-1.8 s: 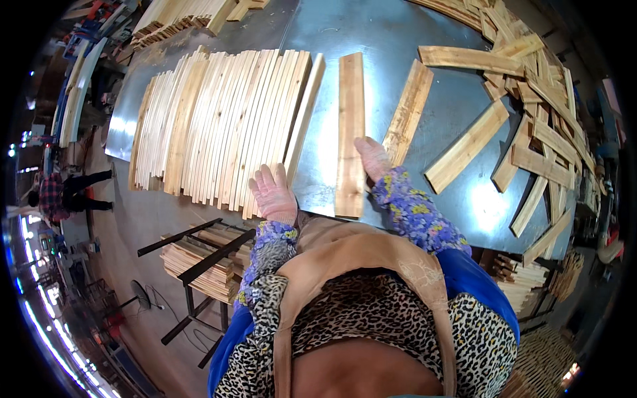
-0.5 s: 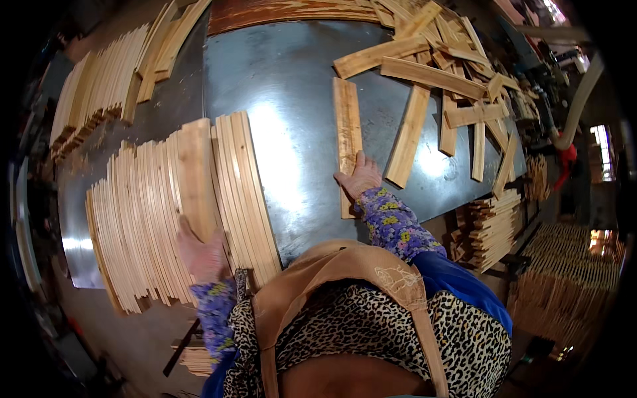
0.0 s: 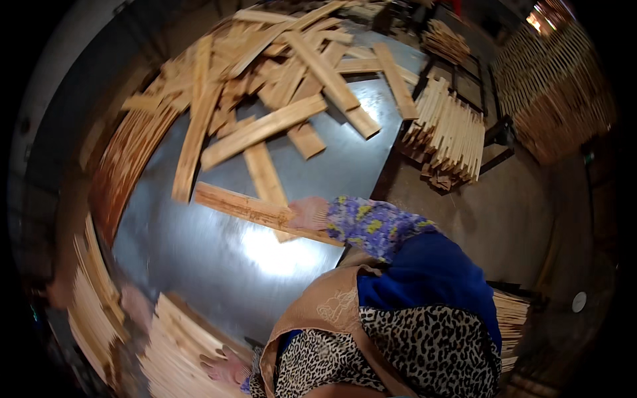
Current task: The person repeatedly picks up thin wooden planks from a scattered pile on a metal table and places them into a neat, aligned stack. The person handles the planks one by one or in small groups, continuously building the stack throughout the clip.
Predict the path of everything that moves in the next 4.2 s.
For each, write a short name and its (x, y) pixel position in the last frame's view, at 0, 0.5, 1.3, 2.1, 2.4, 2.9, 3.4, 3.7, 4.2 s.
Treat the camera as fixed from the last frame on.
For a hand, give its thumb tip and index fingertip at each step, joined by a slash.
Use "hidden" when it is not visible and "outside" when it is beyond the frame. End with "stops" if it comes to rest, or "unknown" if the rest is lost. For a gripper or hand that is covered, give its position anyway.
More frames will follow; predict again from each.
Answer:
tan wooden plank: (197, 333) hidden hidden (207, 387) stops
mottled brown wooden plank: (264, 211) (436, 132) hidden hidden hidden hidden hidden hidden hidden
light wooden plank: (395, 80) (395, 80) (389, 81) (235, 218) (191, 337) (188, 332) hidden hidden hidden
rough-edged wooden plank: (264, 129) (264, 129) (264, 129) (264, 129) (217, 166) (200, 237) (276, 165) (398, 117) (428, 133)
left hand: (223, 348)/(198, 355) (305, 233)/(296, 220) (346, 219)/(329, 212) (270, 255)/(264, 267) (245, 368)/(225, 371) (249, 365)/(226, 371) (310, 197)/(304, 199) (372, 184)/(365, 183) (368, 197)/(358, 200)
right hand: (290, 227)/(294, 210) (432, 141)/(434, 144) (377, 121)/(388, 110) (289, 166)/(279, 161) (232, 172)/(209, 165) (208, 219)/(205, 215) (302, 181)/(299, 181) (402, 147)/(399, 146) (421, 146)/(425, 152)

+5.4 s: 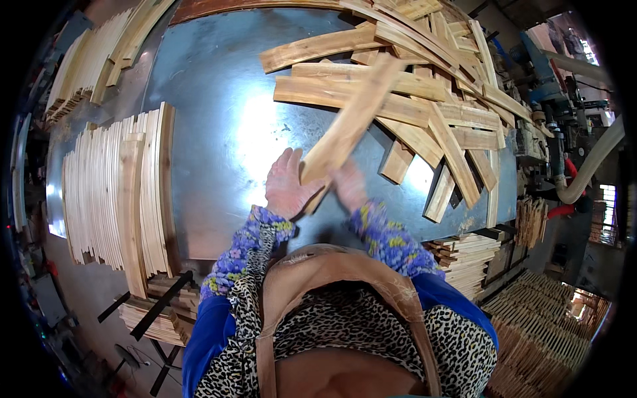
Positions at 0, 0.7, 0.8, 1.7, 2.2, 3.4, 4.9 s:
light wooden plank: (328, 155) (328, 155) (328, 155) (328, 155) (328, 155) (328, 155) (203, 183)
long golden wooden plank: (318, 47) (318, 47) (318, 47) (318, 47) (318, 47) (318, 47) (305, 34)
light wooden plank: (348, 124) (170, 185) (170, 185) hidden hidden hidden hidden
tan wooden plank: (333, 96) (310, 92) (305, 92) (177, 188) (177, 188) hidden hidden
knotty wooden plank: (358, 76) (358, 76) (358, 76) (266, 156) (210, 156) (174, 191) hidden
pale wooden plank: hidden hidden hidden (371, 99) (371, 99) (355, 85) (191, 178)
light wooden plank: (453, 154) (453, 154) (453, 154) (453, 154) (432, 126) hidden hidden
left hand: (313, 178)/(296, 158) (217, 174)/(193, 167) (238, 165)/(213, 161) (264, 175)/(262, 172) (208, 205)/(195, 198) (214, 200)/(198, 190) (198, 252)/(190, 249)
right hand: (330, 166)/(332, 157) (346, 116)/(345, 104) (341, 118)/(340, 109) (279, 154)/(279, 165) (411, 168)/(433, 157) (385, 141)/(389, 129) (318, 43)/(311, 23)

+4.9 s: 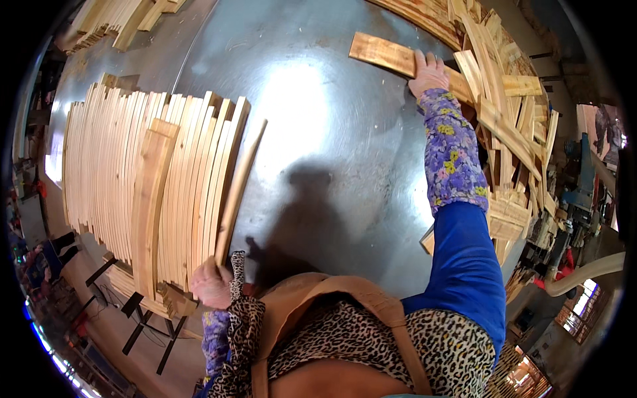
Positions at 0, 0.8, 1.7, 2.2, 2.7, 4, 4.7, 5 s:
long golden wooden plank: (408, 62) (330, 139) (157, 196) (140, 182) stops
light wooden plank: hidden hidden (441, 163) (434, 136) (338, 149) (236, 207) hidden hidden
pair of wooden planks: hidden hidden hidden (481, 104) (476, 88) (301, 184) (219, 188) (219, 188)
yellowish wooden plank: hidden hidden hidden hidden hidden (494, 167) (494, 153) (426, 140)
left hand: (220, 265)/(212, 260) (325, 174)/(325, 174) (184, 162)/(193, 154) (278, 145)/(280, 140) (323, 170)/(324, 161) (239, 256)/(229, 234) (304, 225)/(301, 199) (377, 166)/(366, 146)
right hand: (415, 77)/(417, 50) (416, 82)/(426, 74) (398, 228)/(405, 214) (412, 173)/(439, 161) (467, 127)/(491, 116) (293, 204)/(302, 188) (468, 144)/(461, 147) (372, 175)/(368, 166)

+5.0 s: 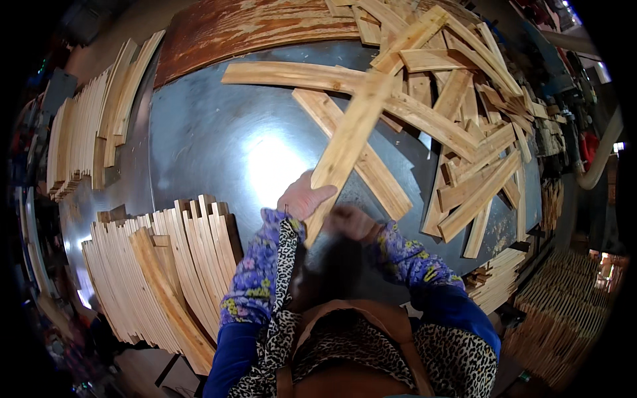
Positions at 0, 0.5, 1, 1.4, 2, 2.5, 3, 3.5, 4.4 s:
yellowish wooden plank: (348, 149) (254, 199) (163, 293) (170, 287) (169, 298) (169, 298) (169, 298) (169, 298) hidden
long wooden plank: (304, 77) (277, 75) (259, 243) (241, 254) (241, 254) hidden hidden hidden hidden
knotty wooden plank: (363, 164) (363, 164) (363, 164) (363, 164) (317, 183) (254, 260) (250, 281) (250, 281) hidden
light wooden plank: (428, 121) (428, 121) (428, 121) (428, 121) (428, 121) (334, 182) (297, 228) (306, 217) hidden
pale wooden plank: (481, 194) (481, 194) (481, 194) (481, 194) (425, 125) (377, 210) (341, 257) (316, 220) hidden
left hand: (332, 190)/(321, 177) (255, 262)/(251, 254) (169, 336)/(171, 326) (176, 329)/(165, 323) (320, 239)/(323, 232) (274, 320)/(248, 310) (315, 256)/(318, 264) (331, 282)/(320, 262) (195, 343)/(160, 341)
right hand: (337, 198)/(334, 191) (332, 92)/(330, 73) (276, 279)/(276, 257) (300, 242)/(298, 215) (410, 146)/(422, 109) (371, 211)/(357, 209) (333, 234)/(322, 234) (300, 208)/(317, 189) (292, 163)/(291, 127)

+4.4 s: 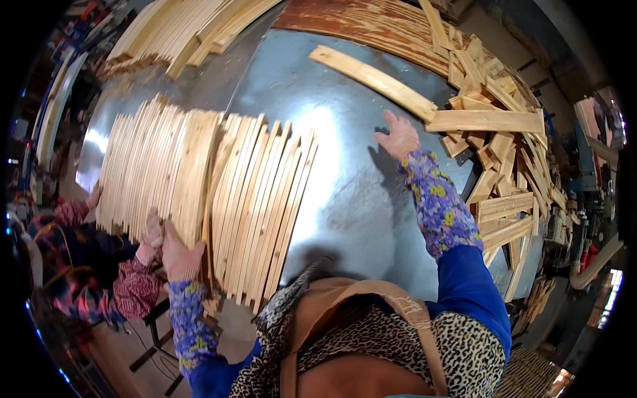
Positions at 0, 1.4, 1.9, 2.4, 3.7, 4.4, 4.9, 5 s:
tan wooden plank: (485, 121) (485, 121) (454, 194) (406, 189) (299, 214) hidden hidden hidden
pair of wooden planks: (506, 234) (506, 234) (506, 234) (497, 242) (394, 215) (304, 235) hidden hidden
bundle of aligned wooden planks: hidden hidden hidden hidden (253, 227) (269, 240) (261, 236) (264, 235)
left hand: (199, 243)/(164, 221) (200, 276)/(177, 266) (351, 234)/(332, 205) (352, 226)/(341, 199) (352, 228)/(373, 241) (305, 274)/(290, 259) (198, 266)/(199, 266) (213, 284)/(218, 282)
right hand: (379, 135)/(388, 114) (360, 195)/(371, 179) (372, 228)/(377, 221) (477, 243)/(479, 244) (484, 208)/(483, 206) (305, 262)/(323, 233) (299, 259)/(311, 229) (316, 244)/(321, 224)

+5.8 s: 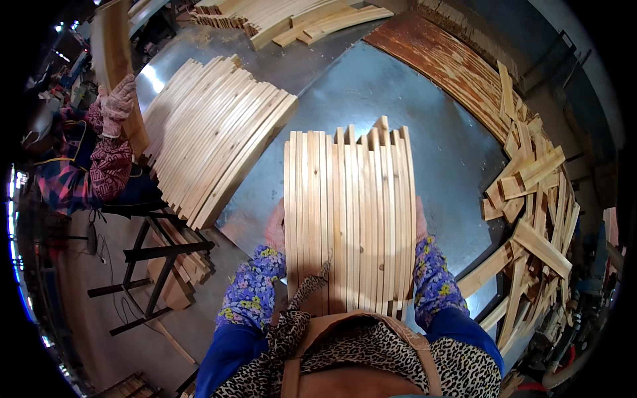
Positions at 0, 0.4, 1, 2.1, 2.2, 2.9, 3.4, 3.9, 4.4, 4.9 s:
bundle of aligned wooden planks: (348, 224) (381, 161) (318, 254) (301, 199) (301, 197) (305, 186) stops
brown-streaked wooden plank: hidden hidden hidden hidden hidden (294, 222) (281, 189) (271, 186) stops
tan wooden plank: hidden hidden hidden hidden hidden hidden (356, 228) (340, 203) (322, 192) (322, 192)
light wooden plank: (540, 249) (540, 249) (540, 249) (540, 249) (540, 249) (540, 249) (540, 249) (540, 249) (534, 245) (530, 190)
left hand: (283, 201)/(300, 196) (258, 137)/(295, 119) (261, 209)/(272, 206) (293, 245)/(279, 217) (292, 243)/(278, 218) (294, 212)/(318, 187) (276, 223)/(255, 187) (306, 266)/(306, 235) (412, 254)/(422, 221) (465, 207)/(461, 184)
right hand: (417, 191)/(393, 190) (488, 160)/(458, 139) (407, 246)/(404, 241) (357, 152)/(366, 139) (349, 133)/(358, 130) (308, 215)/(300, 195) (352, 227)/(372, 219) (329, 232)/(328, 226) (490, 222)/(486, 221) (527, 246)/(528, 250)

